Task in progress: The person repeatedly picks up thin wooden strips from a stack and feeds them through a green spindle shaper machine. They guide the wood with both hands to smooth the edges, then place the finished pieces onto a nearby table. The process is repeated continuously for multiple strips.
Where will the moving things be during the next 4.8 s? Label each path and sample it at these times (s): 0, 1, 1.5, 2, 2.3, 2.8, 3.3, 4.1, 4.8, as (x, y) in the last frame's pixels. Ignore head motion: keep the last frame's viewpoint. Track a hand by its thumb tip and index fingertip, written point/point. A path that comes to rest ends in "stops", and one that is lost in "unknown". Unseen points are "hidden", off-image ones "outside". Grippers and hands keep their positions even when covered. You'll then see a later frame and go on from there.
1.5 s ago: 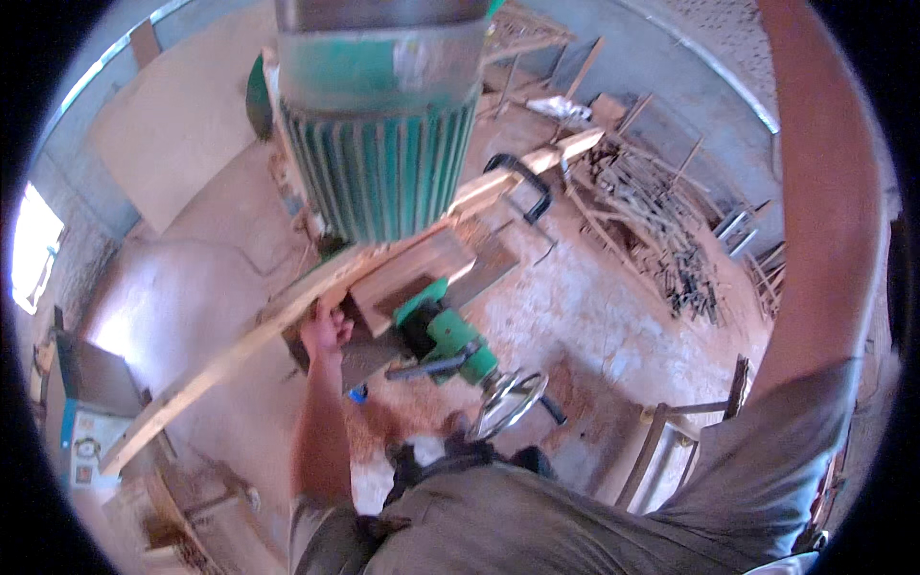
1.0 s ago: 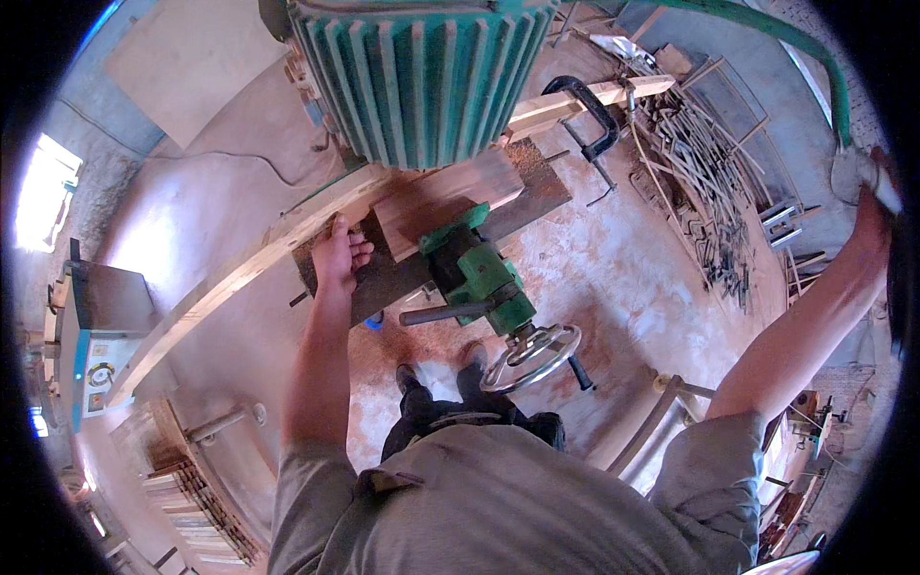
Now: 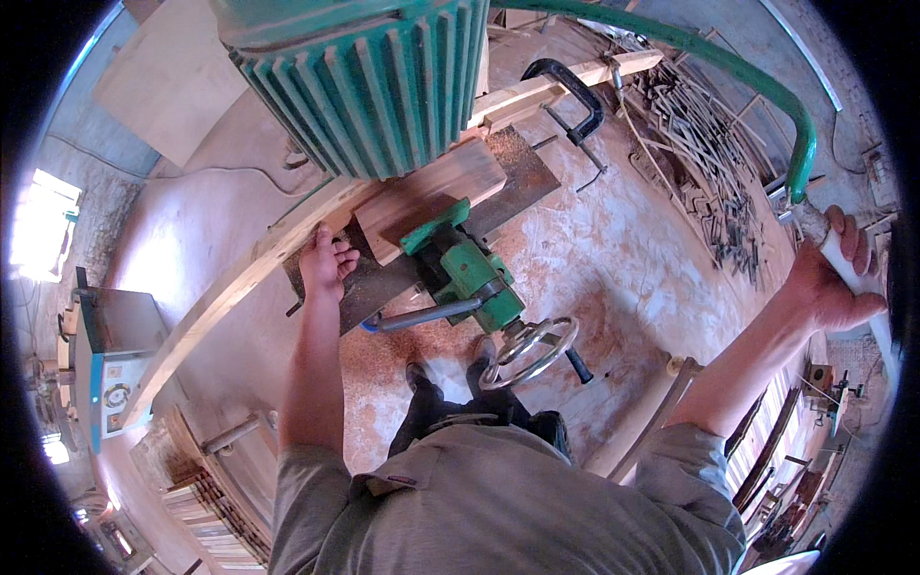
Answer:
orange-brown wooden strip: (391, 183) (397, 181) (389, 186) (405, 169) (402, 173) (391, 177) (279, 252) (570, 413) (672, 525)
long green feed lever with white handle: (802, 126) (745, 189) (725, 195) hidden hidden hidden hidden hidden hidden
left hand: (325, 226)/(333, 233) (321, 228)/(333, 235) (323, 227)/(330, 233) (337, 216)/(345, 223) (329, 223)/(337, 228) (316, 229)/(325, 229) (212, 310)/(216, 305) (475, 459)/(478, 457) (478, 449)/(478, 440)
right hand: (883, 316)/(865, 274) (795, 348)/(789, 315) (778, 342)/(774, 307) unknown

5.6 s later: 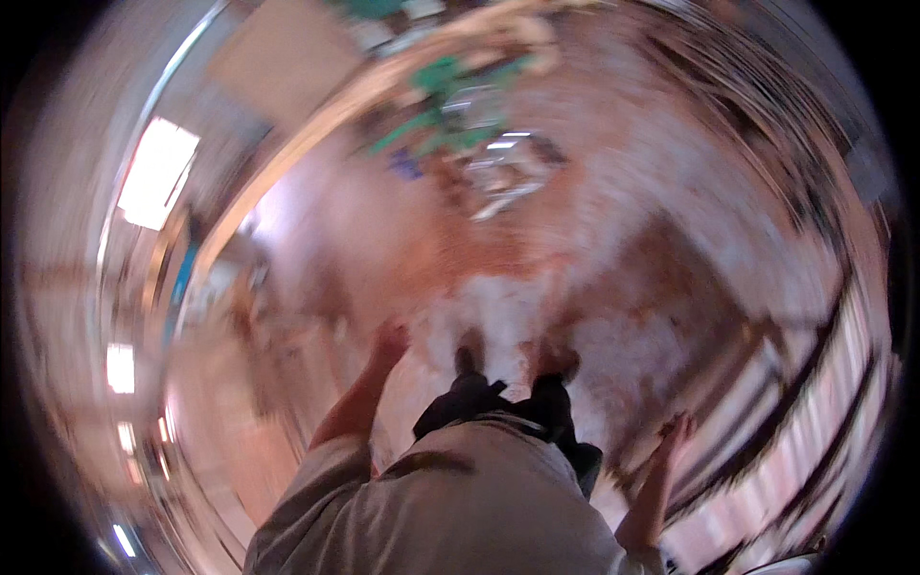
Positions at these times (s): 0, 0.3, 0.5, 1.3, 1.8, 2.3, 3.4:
pale tan wooden strip: hidden hidden (226, 363) (218, 358) (254, 250) (326, 168) (412, 73)
left hand: (404, 331)/(404, 325) (348, 371)/(355, 380) (290, 373)/(301, 380) (239, 339)/(245, 338) (339, 267)/(345, 255) (279, 205)/(288, 198) (373, 111)/(379, 115)
right hand: (688, 413)/(678, 416) (612, 356)/(608, 360) (593, 320)/(595, 327) (563, 317)/(566, 324) (340, 262)/(342, 244) (400, 169)/(405, 163) (553, 82)/(553, 87)

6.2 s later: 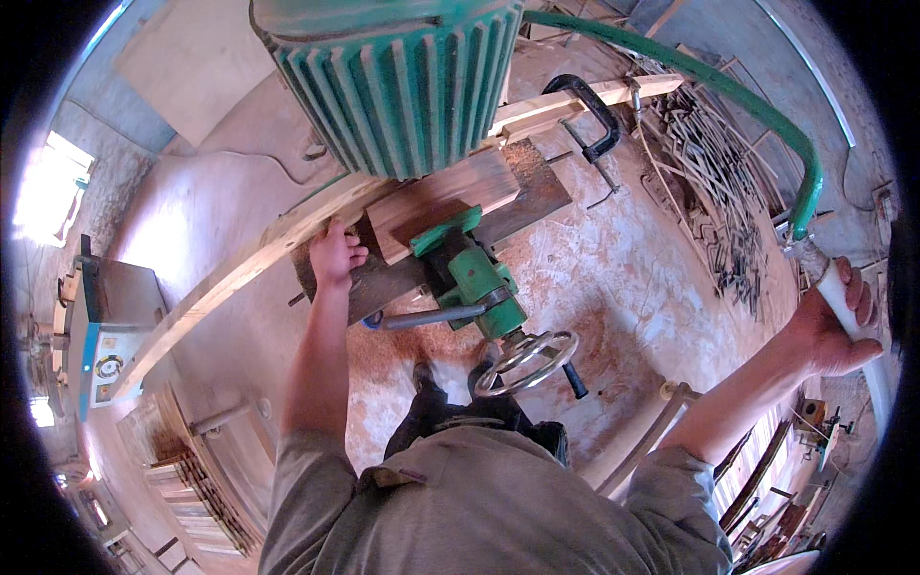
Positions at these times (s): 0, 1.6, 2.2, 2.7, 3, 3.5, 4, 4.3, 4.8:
pale tan wooden strip: (402, 184) (412, 174) (395, 188) (245, 283) (394, 370) (655, 460) (648, 550) (654, 544) hidden
grey metal clamp lever: (428, 316) (428, 316) (547, 266) (537, 265) stops
left hand: (338, 218)/(346, 227) (347, 211)/(357, 222) (341, 220)/(349, 223) (184, 337)/(190, 330) (193, 357)/(199, 351) (526, 439)/(520, 428) (536, 412)/(530, 409) (435, 418)/(429, 412) (399, 448)/(387, 432)

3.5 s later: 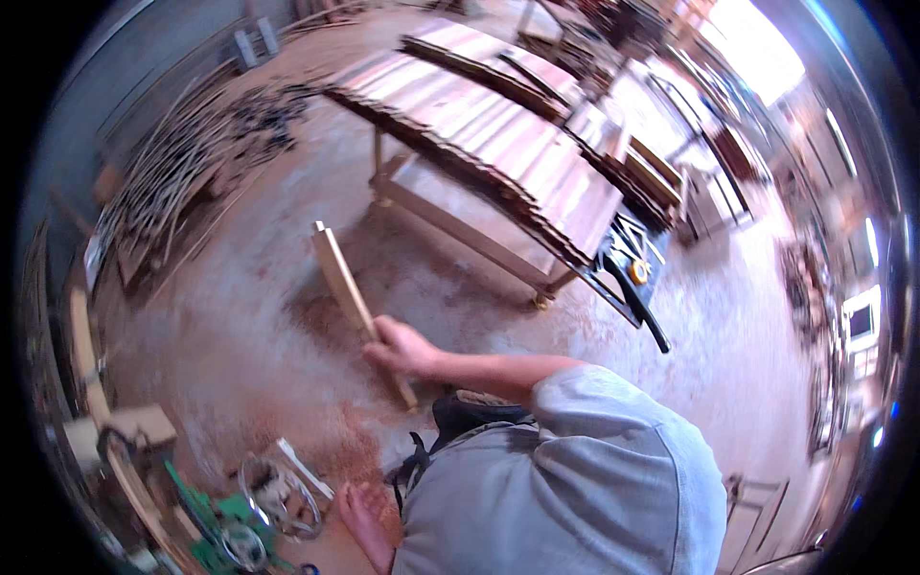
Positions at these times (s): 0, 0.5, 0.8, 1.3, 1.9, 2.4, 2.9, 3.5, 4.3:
pale tan wooden strip: (362, 316) (562, 199) (556, 189) hidden hidden hidden hidden hidden hidden
left hand: (350, 487)/(350, 481) (338, 459)/(340, 459) (381, 524)/(379, 526) (420, 547)/(413, 549) outside outside outside outside outside
right hand: (370, 348)/(375, 336) (559, 196)/(560, 202) (553, 186)/(554, 194) (506, 196)/(505, 195) (350, 354)/(351, 339) (327, 383)/(332, 377) outside outside (225, 473)/(231, 470)

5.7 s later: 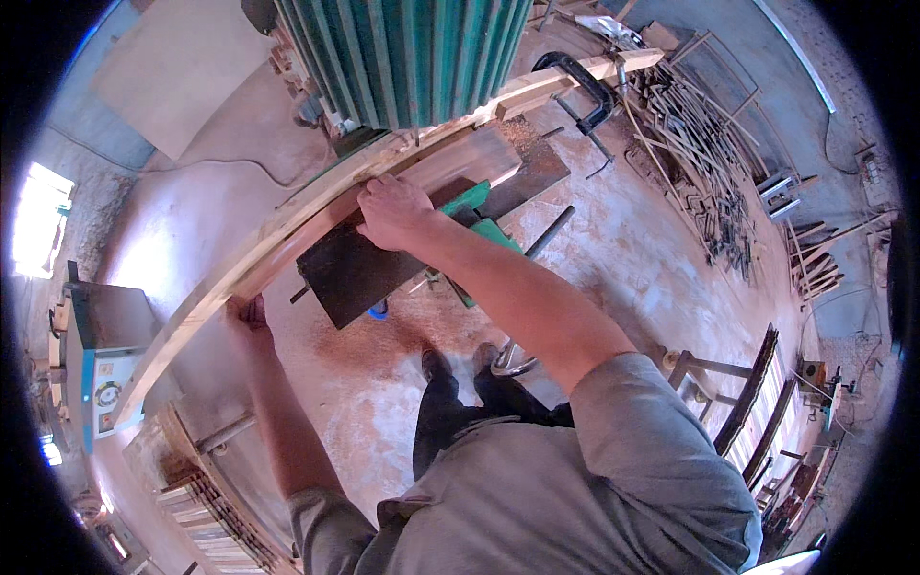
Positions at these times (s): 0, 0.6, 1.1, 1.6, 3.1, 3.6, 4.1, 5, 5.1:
reddish-pink wooden strip: (316, 230) (382, 177) (419, 153) (402, 157) (413, 153) (422, 154) stops
long green feed lever with white handle: hidden hidden hidden hidden hidden hidden (809, 101) (752, 167) (746, 173)
grey metal clamp lever: (551, 231) (547, 238) (548, 240) (416, 300) (449, 292) stops
left hand: (230, 301)/(236, 291) (321, 219)/(333, 228) (345, 205)/(354, 221) (349, 200)/(360, 211) (348, 204)/(355, 219) stops
right hand: (363, 233)/(375, 204) (559, 250)/(554, 225) (585, 217)/(566, 222) (390, 307)/(412, 306) unknown

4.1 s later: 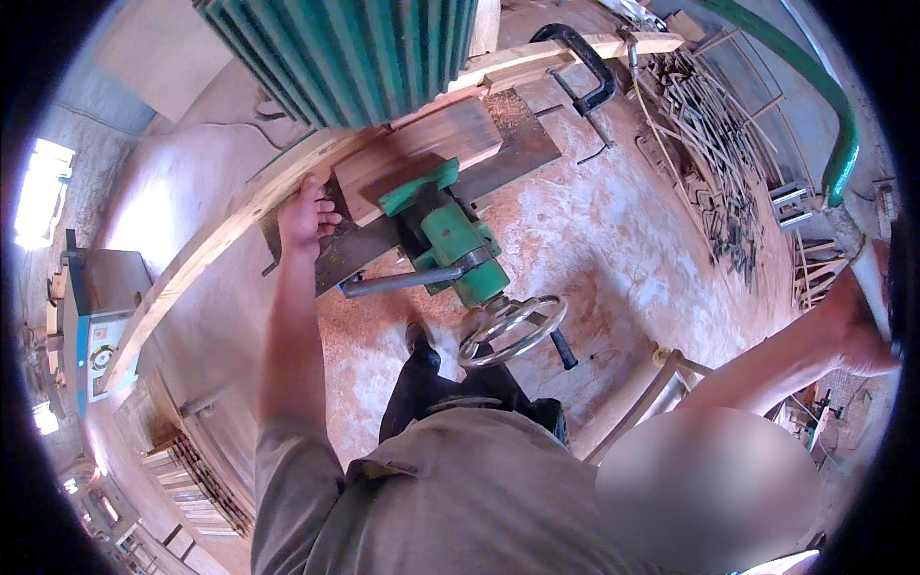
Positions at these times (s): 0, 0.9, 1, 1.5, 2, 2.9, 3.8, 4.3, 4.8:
reddish-pink wooden strip: (400, 122) (399, 124) (400, 124) (395, 127) (393, 123) (350, 154) (508, 295) (665, 465) (633, 527)
long green feed lever with white handle: (844, 115) (767, 175) (760, 182) (765, 168) hidden hidden hidden hidden hidden
left hand: (313, 179)/(322, 194) (312, 178)/(323, 192) (312, 178)/(323, 193) (315, 174)/(325, 190) (319, 177)/(325, 185) (289, 201)/(298, 196) (337, 351)/(353, 338) (555, 415)/(554, 396) (545, 398)/(544, 388)

